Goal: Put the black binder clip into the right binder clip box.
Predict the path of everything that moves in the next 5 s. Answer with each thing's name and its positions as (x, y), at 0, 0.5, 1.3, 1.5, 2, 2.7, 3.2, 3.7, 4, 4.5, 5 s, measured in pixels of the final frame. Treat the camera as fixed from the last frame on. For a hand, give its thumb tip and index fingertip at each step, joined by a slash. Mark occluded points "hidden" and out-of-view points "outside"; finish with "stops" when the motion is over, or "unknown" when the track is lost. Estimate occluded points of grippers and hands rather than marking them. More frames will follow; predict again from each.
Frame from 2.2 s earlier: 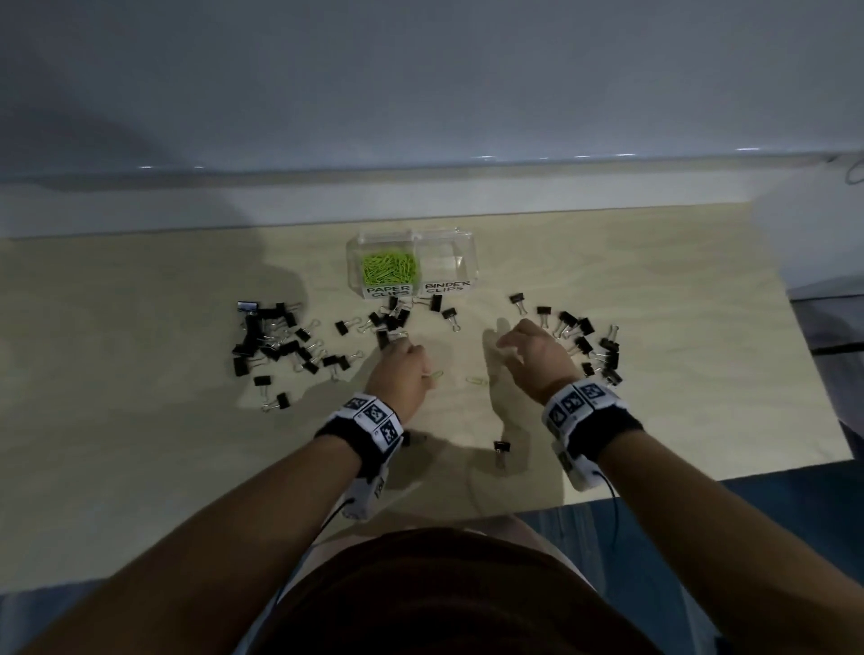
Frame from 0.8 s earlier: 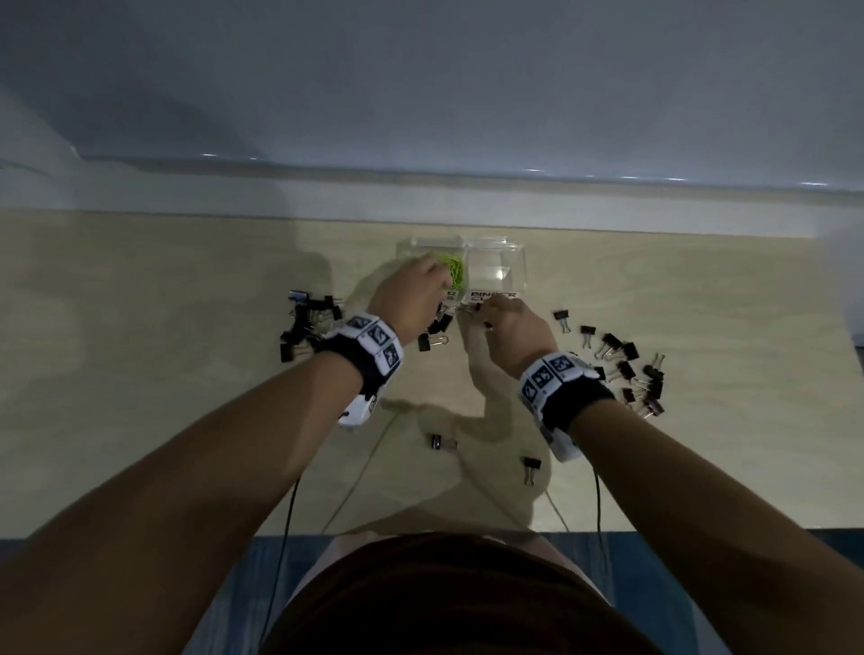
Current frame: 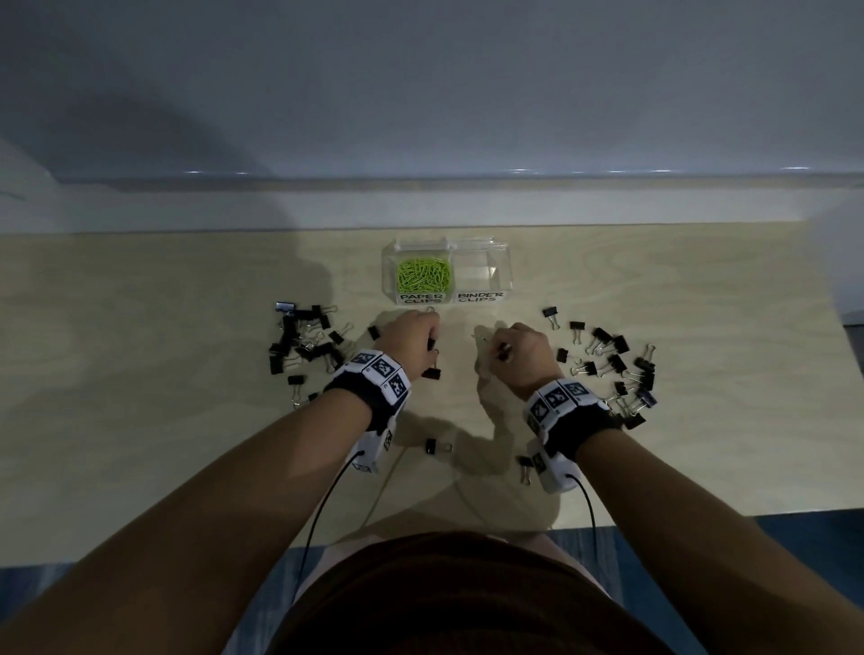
black binder clip: (504, 350) (525, 264) hidden hidden hidden hidden hidden hidden hidden hidden hidden
black binder clip: (431, 343) (481, 265) hidden hidden hidden hidden hidden hidden hidden hidden hidden
bunch of black binder clips: (302, 336) (302, 336) (315, 336) (312, 334) (351, 356) (469, 281) (476, 277) stops
left hand: (433, 355)/(433, 343) (488, 270)/(482, 263) (296, 339)/(279, 292) (303, 370)/(293, 302) (323, 364)/(326, 352) (452, 301)/(448, 302) (460, 280)/(459, 275) (309, 419)/(294, 361) (352, 409)/(345, 375) (375, 393)/(373, 368) (375, 377)/(378, 365)
right hand: (496, 355)/(493, 358) (514, 268)/(510, 267) (345, 344)/(329, 304) (323, 360)/(305, 299) (368, 361)/(362, 353) (489, 283)/(490, 273) (492, 277)/(482, 263) (384, 413)/(367, 334) (386, 394)/(369, 348) (400, 387)/(397, 372) (425, 382)/(423, 372)

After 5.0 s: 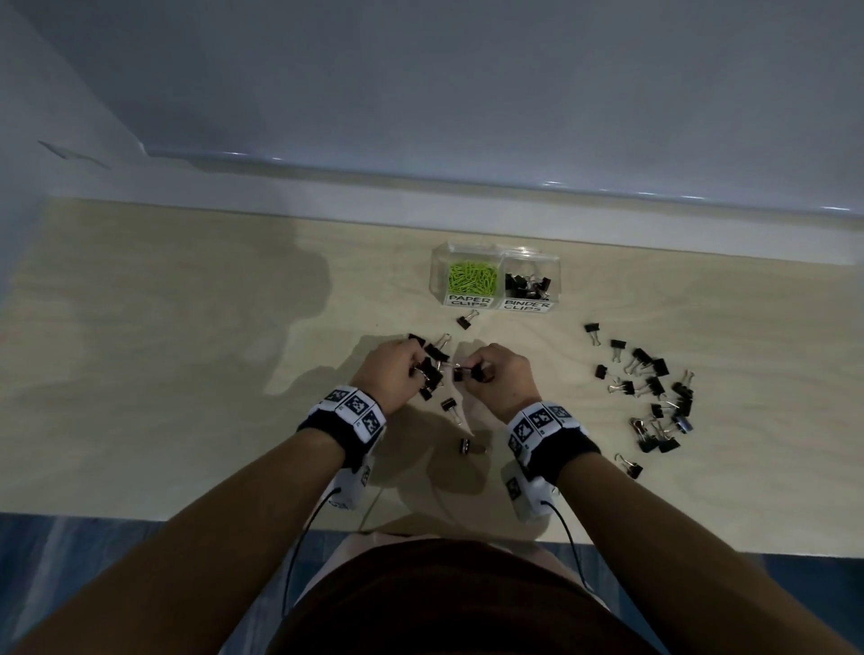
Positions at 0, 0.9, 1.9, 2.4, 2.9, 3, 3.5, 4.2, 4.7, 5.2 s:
left hand: (418, 371)/(422, 360) (447, 305)/(447, 302) (446, 365)/(449, 352) (509, 315)/(507, 316) (536, 273)/(536, 275) (515, 301)/(516, 305) (449, 401)/(457, 352) (460, 387)/(458, 368) (456, 380)/(459, 369) (539, 275)/(538, 266)
right hand: (467, 381)/(466, 372) (583, 335)/(570, 327) (510, 368)/(511, 370) (549, 289)/(552, 280) (541, 340)/(527, 337) (518, 367)/(500, 364) (494, 424)/(475, 390) (502, 395)/(490, 375) (489, 378)/(491, 374) (553, 361)/(553, 359)

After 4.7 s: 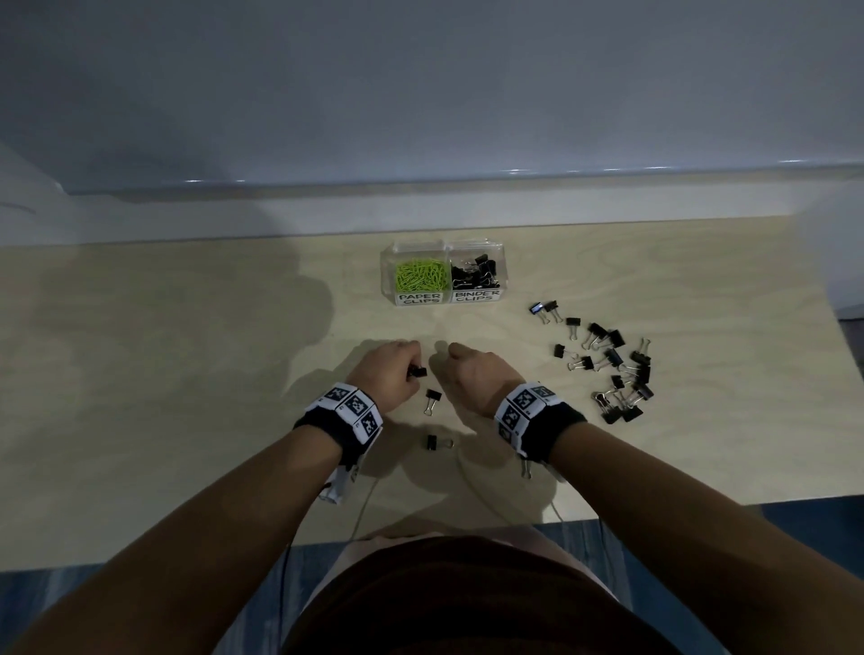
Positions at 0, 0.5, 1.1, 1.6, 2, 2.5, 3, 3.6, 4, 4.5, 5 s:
black binder clip: (526, 458) (526, 458) (526, 458) (525, 457) (496, 442) (460, 424) (487, 273) hidden hidden hidden hidden
black binder clip: (551, 307) (551, 307) (551, 307) (551, 307) (551, 307) (551, 307) (544, 313) (535, 319) (542, 337) (523, 252) hidden
left hand: (414, 379)/(416, 368) (478, 265)/(476, 256) (416, 376)/(435, 362) (442, 390)/(440, 379) (430, 401)/(443, 390) (416, 398)/(418, 394) (407, 397)/(413, 388) (440, 363)/(433, 362) (483, 269)/(482, 260) (526, 390)/(535, 367) (581, 374)/(590, 321)
right hand: (444, 372)/(448, 368) (505, 347)/(503, 345) (513, 363)/(489, 357) (534, 465)/(513, 448) (424, 459)/(422, 447) (459, 441)/(453, 431) (492, 282)/(482, 265) (543, 322)/(533, 318) (540, 346)/(541, 341) (510, 266)/(510, 257) (644, 342)/(641, 321)

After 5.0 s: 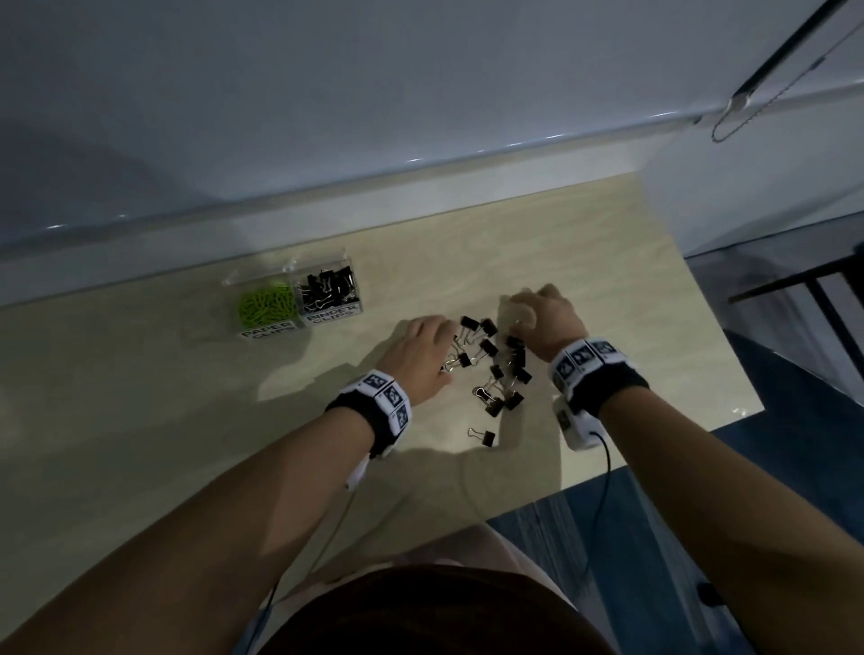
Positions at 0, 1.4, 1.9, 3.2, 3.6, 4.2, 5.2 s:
black binder clip: hidden hidden (294, 420) (309, 425) (302, 436) (287, 437) hidden
black binder clip: hidden hidden (378, 378) (394, 387) (398, 388) (330, 284) hidden
left hand: (455, 375)/(455, 318) (329, 417)/(326, 402) (304, 355)/(308, 352) (320, 436)/(317, 402) (313, 440)/(308, 428) (289, 439)/(291, 428) (338, 399)/(383, 383)
right hand: (514, 328)/(509, 305) (407, 421)/(403, 398) (378, 344)/(376, 345) (386, 407)/(386, 377) (397, 397)/(389, 386) (338, 285)/(338, 273) (400, 435)/(392, 418)

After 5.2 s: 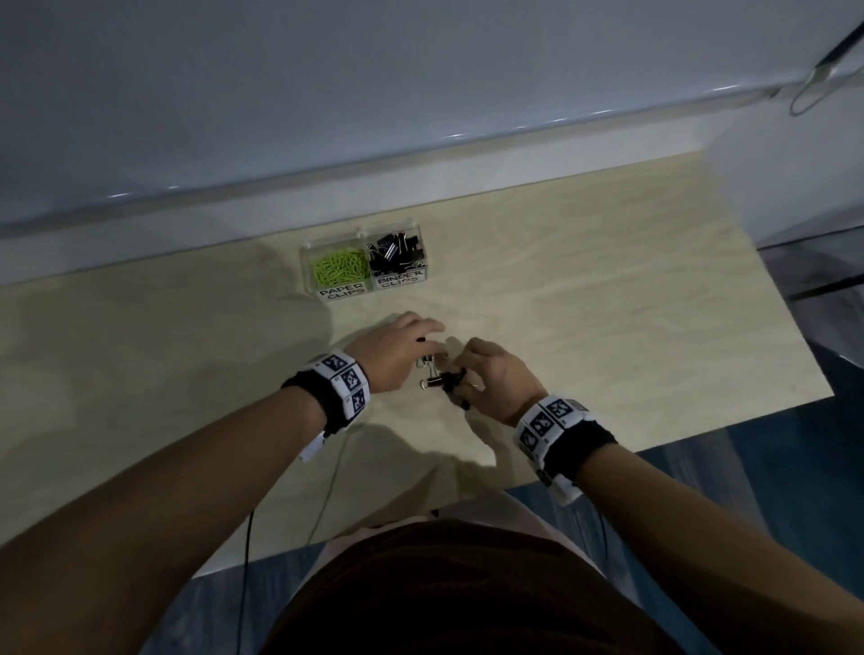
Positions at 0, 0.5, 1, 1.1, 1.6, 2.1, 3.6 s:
black binder clip: (421, 343) (404, 345) (385, 347) (377, 310) hidden hidden hidden
left hand: (404, 356)/(446, 344) (407, 366)/(404, 357) (394, 342)/(392, 338) (389, 303)/(385, 297) (389, 257)/(386, 250) (417, 352)/(418, 348) (383, 249)/(376, 237)
right hand: (462, 391)/(454, 375) (440, 428)/(426, 392) (438, 371)/(440, 365) (435, 327)/(438, 324) (401, 243)/(415, 245) (460, 419)/(458, 407) (426, 278)/(432, 271)

